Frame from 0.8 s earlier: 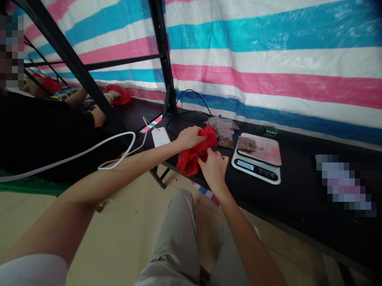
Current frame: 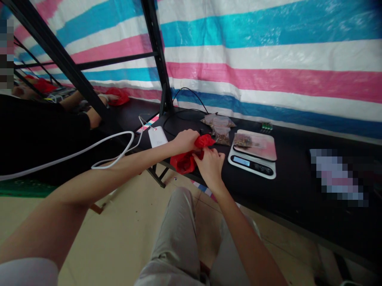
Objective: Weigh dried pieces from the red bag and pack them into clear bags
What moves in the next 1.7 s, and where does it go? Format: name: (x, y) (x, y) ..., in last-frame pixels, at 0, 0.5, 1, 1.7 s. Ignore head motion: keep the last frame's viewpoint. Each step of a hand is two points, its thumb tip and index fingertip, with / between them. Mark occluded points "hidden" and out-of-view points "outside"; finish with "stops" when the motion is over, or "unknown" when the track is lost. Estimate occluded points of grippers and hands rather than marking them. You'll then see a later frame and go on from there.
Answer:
red plastic bag: (191, 155) (191, 149) (191, 149) (189, 145)
left hand: (198, 148)/(196, 140) (201, 142)/(196, 140) (202, 137)/(195, 141) (193, 133)/(195, 134)

